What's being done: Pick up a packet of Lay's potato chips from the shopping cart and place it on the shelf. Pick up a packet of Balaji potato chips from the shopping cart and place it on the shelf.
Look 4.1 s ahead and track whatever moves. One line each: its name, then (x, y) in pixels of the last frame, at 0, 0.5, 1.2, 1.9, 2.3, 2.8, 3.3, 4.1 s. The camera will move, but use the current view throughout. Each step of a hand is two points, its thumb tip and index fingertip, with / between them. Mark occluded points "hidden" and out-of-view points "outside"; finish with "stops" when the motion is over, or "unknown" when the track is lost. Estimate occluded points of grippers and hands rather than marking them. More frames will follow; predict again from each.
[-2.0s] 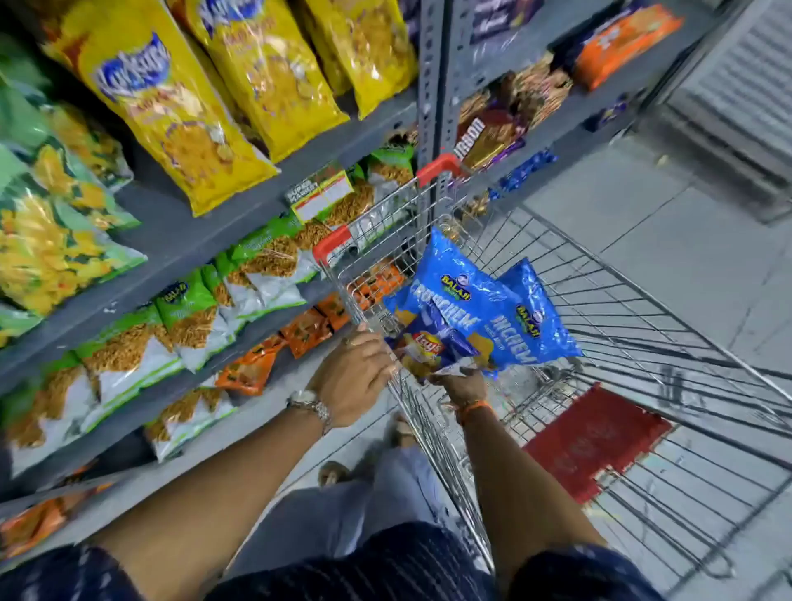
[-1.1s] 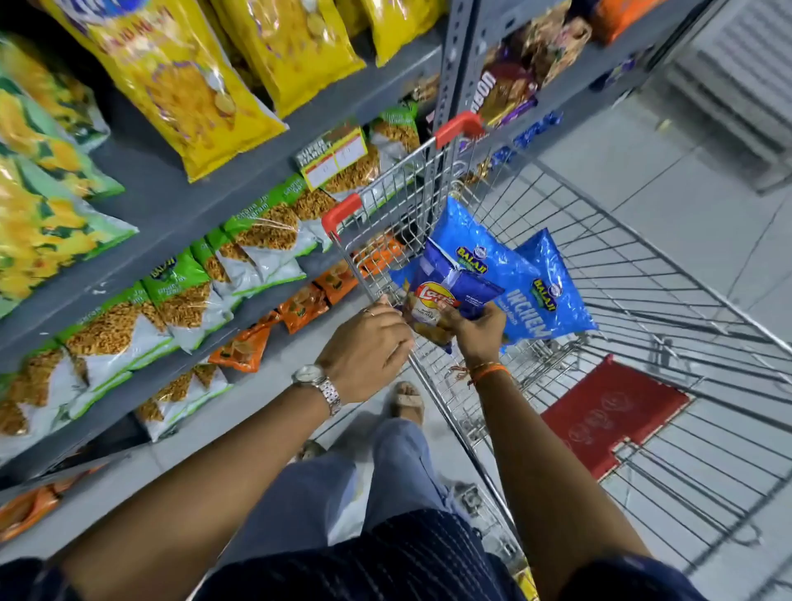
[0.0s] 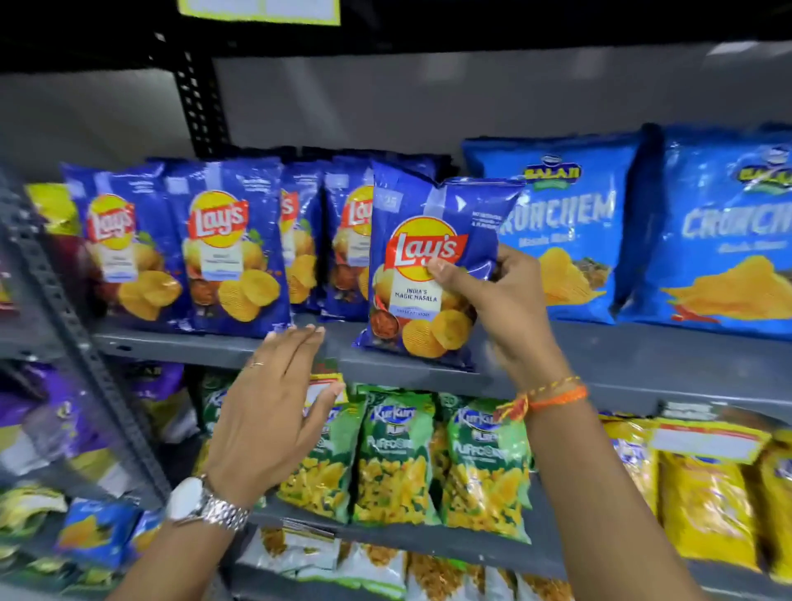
dark blue Lay's chips packet: (429, 264) (369, 261) (362, 259) stops
left hand: (337, 381)/(317, 338) (285, 371)/(279, 348) (452, 422)/(460, 400) outside outside outside outside (611, 398)/(591, 358)
right hand: (431, 271)/(440, 251) (360, 258)/(376, 246) (513, 295)/(527, 280) outside outside outside outside outside

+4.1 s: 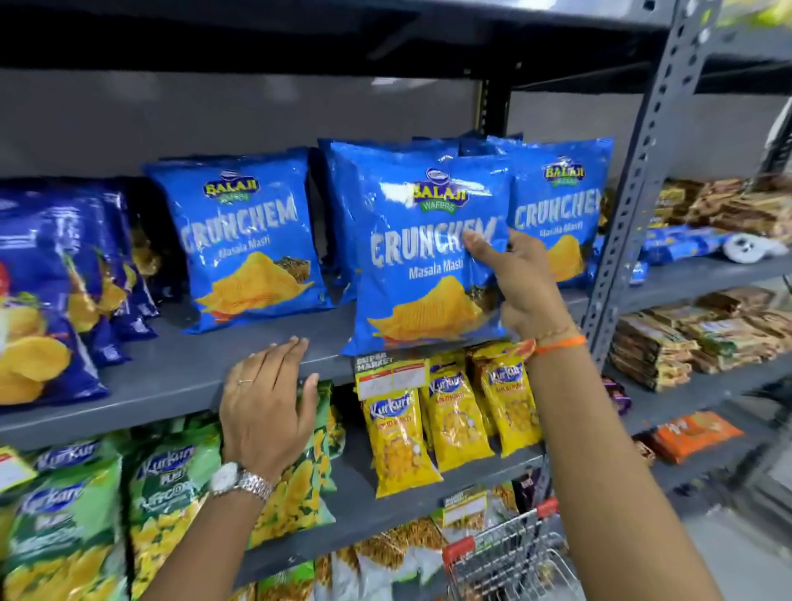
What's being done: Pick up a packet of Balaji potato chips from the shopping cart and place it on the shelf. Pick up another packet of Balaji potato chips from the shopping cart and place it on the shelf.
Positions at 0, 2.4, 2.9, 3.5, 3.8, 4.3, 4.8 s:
blue Balaji Crunchem chips packet: (424, 248) hidden hidden (396, 238) stops
blue Balaji Crunchem chips packet: hidden outside outside (496, 378) (370, 274) (241, 256) (243, 260)
left hand: (309, 370)/(298, 341) outside outside (313, 399)/(321, 380) (191, 403)/(194, 379) (163, 405)/(168, 384) (234, 401)/(238, 377)
right hand: (465, 237)/(462, 232) outside outside (513, 394)/(527, 370) (390, 288)/(402, 272) (252, 258)/(283, 246) (361, 225)/(388, 221)

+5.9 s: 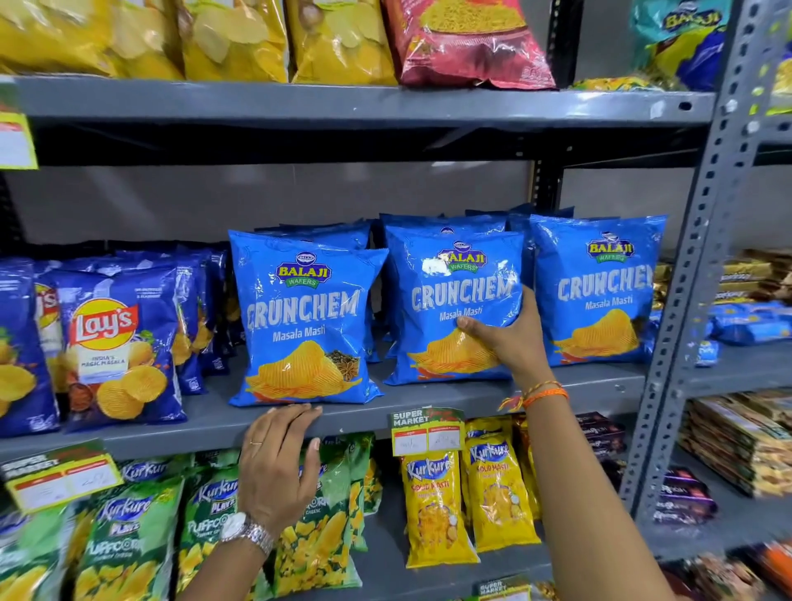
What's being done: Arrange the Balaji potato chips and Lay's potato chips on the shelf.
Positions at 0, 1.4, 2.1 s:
left hand: (313, 438)/(314, 411) (304, 440)/(311, 406) (7, 478)/(13, 432)
right hand: (460, 323)/(500, 290) (327, 330)/(375, 280) (116, 384)/(181, 327)

